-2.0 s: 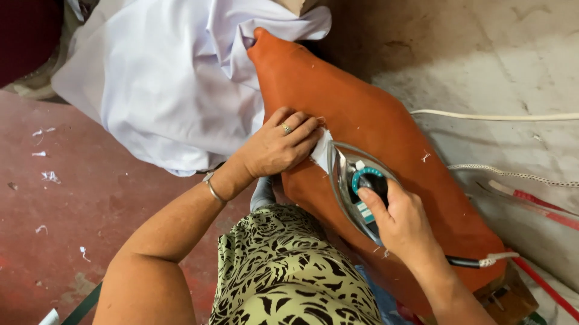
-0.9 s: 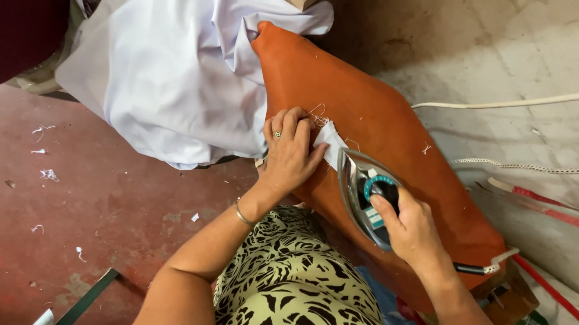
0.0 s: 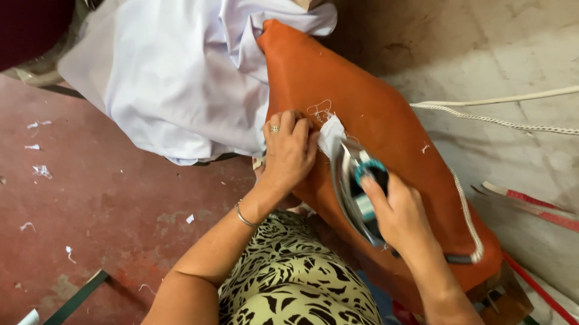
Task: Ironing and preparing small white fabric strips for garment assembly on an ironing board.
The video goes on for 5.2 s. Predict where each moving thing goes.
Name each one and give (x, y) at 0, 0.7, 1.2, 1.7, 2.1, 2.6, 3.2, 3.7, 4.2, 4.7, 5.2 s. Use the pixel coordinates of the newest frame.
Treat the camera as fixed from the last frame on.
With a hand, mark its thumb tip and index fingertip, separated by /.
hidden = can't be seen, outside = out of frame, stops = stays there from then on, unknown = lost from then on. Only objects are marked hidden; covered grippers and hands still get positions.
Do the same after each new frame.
clothes iron with teal dial: (364, 190) outside outside outside stops
frayed white fabric strip: (332, 137) (394, 170) outside outside outside outside outside outside outside outside outside
left hand: (317, 135)/(308, 130) (336, 112)/(320, 120) outside outside outside outside outside outside outside outside outside
right hand: (367, 176)/(381, 199) (531, 304)/(513, 318) (524, 319)/(508, 324) outside outside outside/(549, 322) outside outside outside outside outside

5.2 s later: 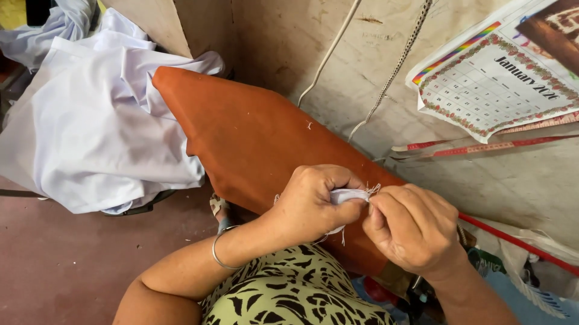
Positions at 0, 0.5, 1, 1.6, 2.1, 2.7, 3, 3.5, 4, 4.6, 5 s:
frayed white fabric strip: (346, 199) (286, 189) (308, 189) (327, 227) (338, 223) (329, 212) (318, 215) (315, 225) (320, 255) (300, 243) (345, 224)
left hand: (358, 202)/(362, 199) (352, 189)/(346, 194) (352, 203)/(344, 200) (356, 217)/(355, 223) (356, 203)/(332, 215) (341, 215)/(341, 209) (334, 212)/(336, 206) (333, 218)/(338, 212) (327, 237)/(322, 238) (314, 238)/(293, 236) (339, 204)/(329, 215)
right hand: (375, 201)/(376, 202) (373, 199)/(373, 204) (368, 216)/(370, 221) (378, 244)/(373, 249) (370, 236)/(370, 244) (359, 230)/(361, 236) (350, 225)/(353, 233) (369, 227)/(372, 236) (370, 250)/(369, 258) (366, 292)/(372, 296) (368, 236)/(363, 204)

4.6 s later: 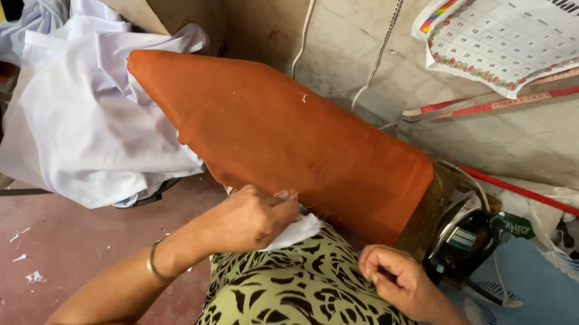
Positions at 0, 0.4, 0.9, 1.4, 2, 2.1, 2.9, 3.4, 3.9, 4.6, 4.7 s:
frayed white fabric strip: (295, 232) (343, 210) (338, 208) (337, 197) (342, 196) (339, 202) (328, 187) (360, 204) (342, 211) (284, 169) (283, 166)
left hand: (309, 226)/(287, 225) (333, 190)/(323, 202) (349, 205)/(348, 195) (341, 172)/(338, 184) (358, 244)/(346, 205) (352, 226)/(340, 208) (308, 157)/(310, 168) (338, 208)/(334, 164) (319, 222)/(322, 202) (264, 144)/(272, 129) (290, 184)/(300, 161)
right hand: (373, 274)/(380, 278) (369, 221)/(364, 184) (351, 201)/(355, 198) (378, 202)/(375, 180) (356, 202)/(359, 196) (353, 205)/(353, 197) (371, 190)/(370, 165) (357, 185)/(354, 173) (354, 187)/(357, 178) (352, 187)/(371, 168) (320, 186)/(337, 161)

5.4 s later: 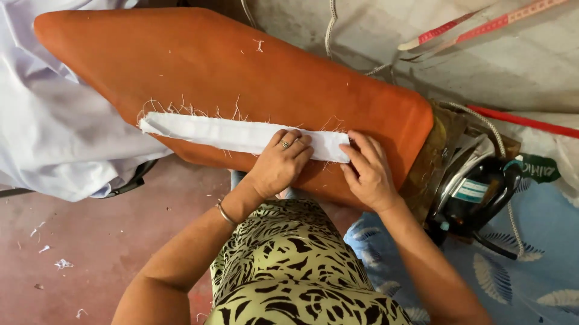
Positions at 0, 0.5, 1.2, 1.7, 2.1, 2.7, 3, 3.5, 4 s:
clothes iron with teal dial: (474, 190) (474, 190) (474, 190) (500, 178) (343, 124) (354, 139) (323, 132) (216, 128) (180, 127)
frayed white fabric strip: (246, 136) (243, 138) (233, 147) stops
left hand: (309, 156)/(311, 153) (317, 147)/(306, 148) (324, 175)/(329, 154) (329, 177)/(329, 151) (326, 179)/(331, 162) (265, 160)/(253, 138) (231, 151)/(215, 129) (154, 139)/(148, 129) (162, 131)/(169, 125)
right hand: (342, 165)/(340, 147) (342, 154)/(346, 153) (439, 155)/(445, 141) (520, 169)/(506, 184) (339, 136)/(371, 142) (354, 145)/(378, 147) (325, 143)/(345, 140) (203, 129)/(238, 132) (163, 128)/(202, 128)

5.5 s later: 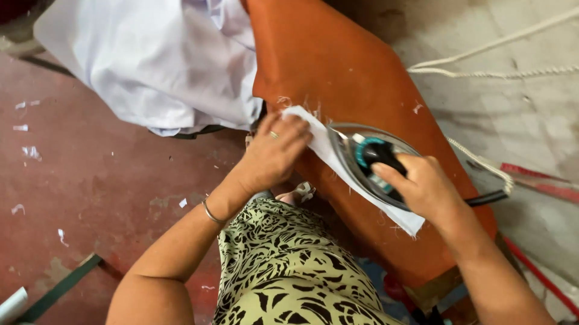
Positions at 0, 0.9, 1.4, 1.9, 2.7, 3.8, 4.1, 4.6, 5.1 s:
clothes iron with teal dial: (376, 164) (468, 243) (471, 250) (478, 250) (478, 250) (478, 250) (478, 250) (471, 248) (434, 214)
frayed white fabric strip: (342, 168) (342, 168) (342, 168) (341, 168) (354, 148) stops
left hand: (296, 143)/(310, 131) (342, 176)/(347, 175) (344, 168)/(348, 153) (323, 146)/(327, 143) (351, 215)/(366, 184) (403, 207)/(393, 204) (395, 217)/(397, 209) (368, 224)/(388, 207) (381, 227)/(391, 211)
right hand: (374, 164)/(396, 181) (486, 240)/(483, 261) (503, 243)/(491, 244) (400, 214)/(408, 202) (361, 220)/(365, 196) (404, 219)/(402, 218) (401, 224)/(397, 221) (503, 257)/(510, 252) (455, 212)/(450, 237)

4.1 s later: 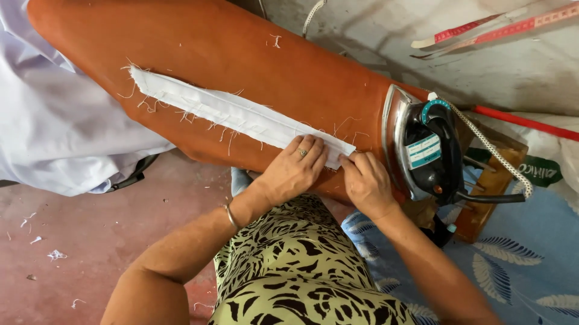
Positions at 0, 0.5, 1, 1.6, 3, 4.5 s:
clothes iron with teal dial: (424, 148) (423, 148) (358, 136) (343, 138) (327, 148) (250, 125)
left hand: (324, 160)/(326, 151) (315, 178)/(324, 152) (325, 175)/(324, 155) (306, 160)/(303, 132) (239, 102)/(194, 78) (203, 110)/(173, 83)
right hand: (346, 162)/(342, 161) (451, 142)/(459, 132) (366, 125)/(380, 152) (343, 132)/(367, 149) (328, 164)/(350, 162) (238, 116)/(271, 135)

